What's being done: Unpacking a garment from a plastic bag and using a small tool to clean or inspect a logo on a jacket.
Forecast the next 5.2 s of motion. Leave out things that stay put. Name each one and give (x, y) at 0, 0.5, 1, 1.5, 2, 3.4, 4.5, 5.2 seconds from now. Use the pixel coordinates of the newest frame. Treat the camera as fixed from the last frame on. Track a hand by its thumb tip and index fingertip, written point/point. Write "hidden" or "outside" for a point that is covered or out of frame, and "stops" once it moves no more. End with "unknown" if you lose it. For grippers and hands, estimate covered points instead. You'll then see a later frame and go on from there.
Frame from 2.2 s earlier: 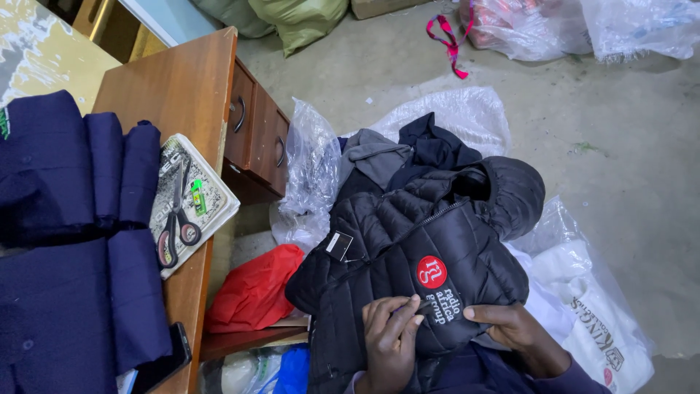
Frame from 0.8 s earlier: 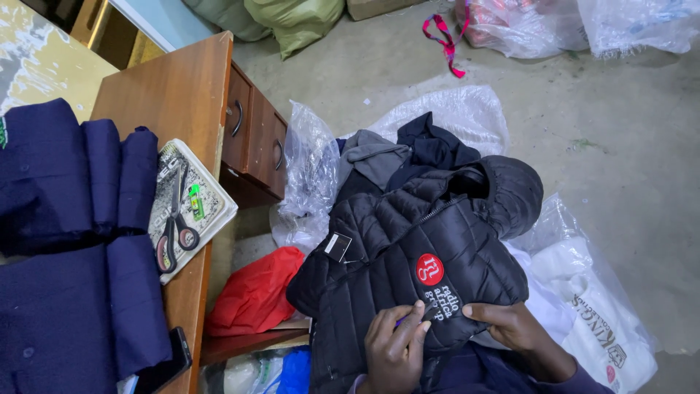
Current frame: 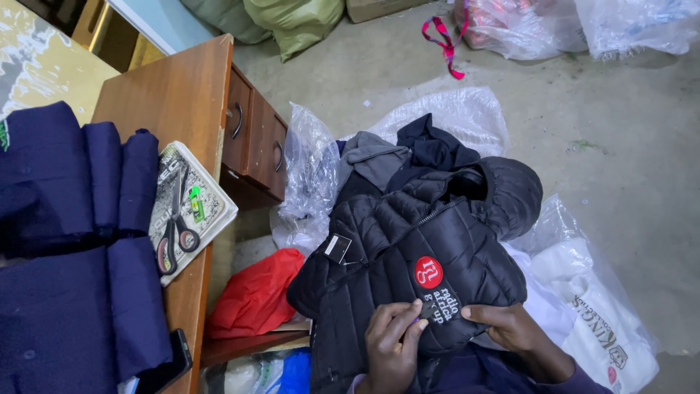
purple thread snips: (422, 316) (426, 313) (435, 317) (441, 317) (444, 318) hidden (416, 332) (415, 332)
left hand: (424, 323)/(422, 304) (425, 321)/(425, 304) (435, 327)/(438, 307) (431, 326)/(443, 307) (436, 324)/(443, 310) (448, 351)/(455, 333) (422, 338)/(421, 313) (422, 337)/(420, 311)
right hand: (485, 320)/(462, 309) (474, 317)/(462, 306) (489, 320)/(465, 314) (470, 319)/(459, 270) (469, 320)/(455, 282) (474, 311)/(454, 291) (462, 298)/(447, 280) (459, 300)/(445, 276)

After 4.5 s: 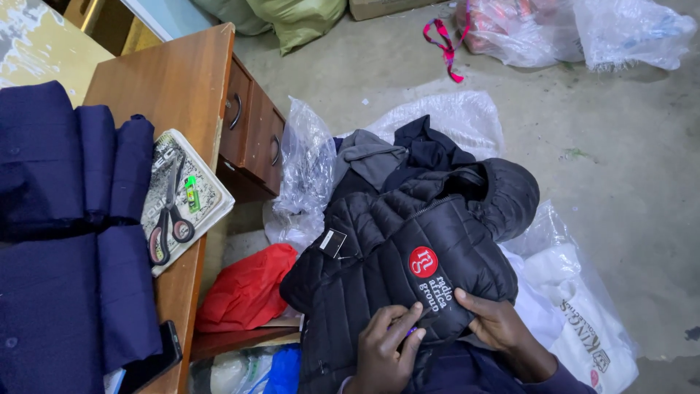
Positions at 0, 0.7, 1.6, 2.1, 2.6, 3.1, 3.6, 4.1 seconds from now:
purple thread snips: (413, 328) (412, 329) (410, 334) (409, 332) (408, 331) (407, 329) (406, 329) (400, 335)

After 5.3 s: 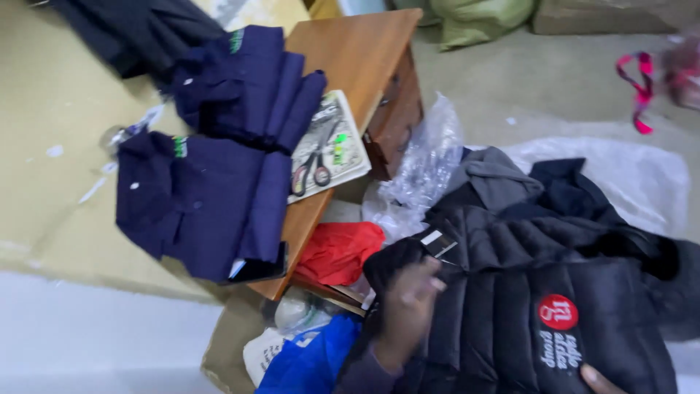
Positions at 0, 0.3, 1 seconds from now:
black puffer jacket with logo: (525, 301) (506, 291) (454, 284)
left hand: (432, 286)/(435, 276) (303, 232)/(299, 228) (495, 334)/(506, 307)
right hand: (589, 367)/(592, 353) (554, 360)/(553, 329) (524, 349)/(508, 316)

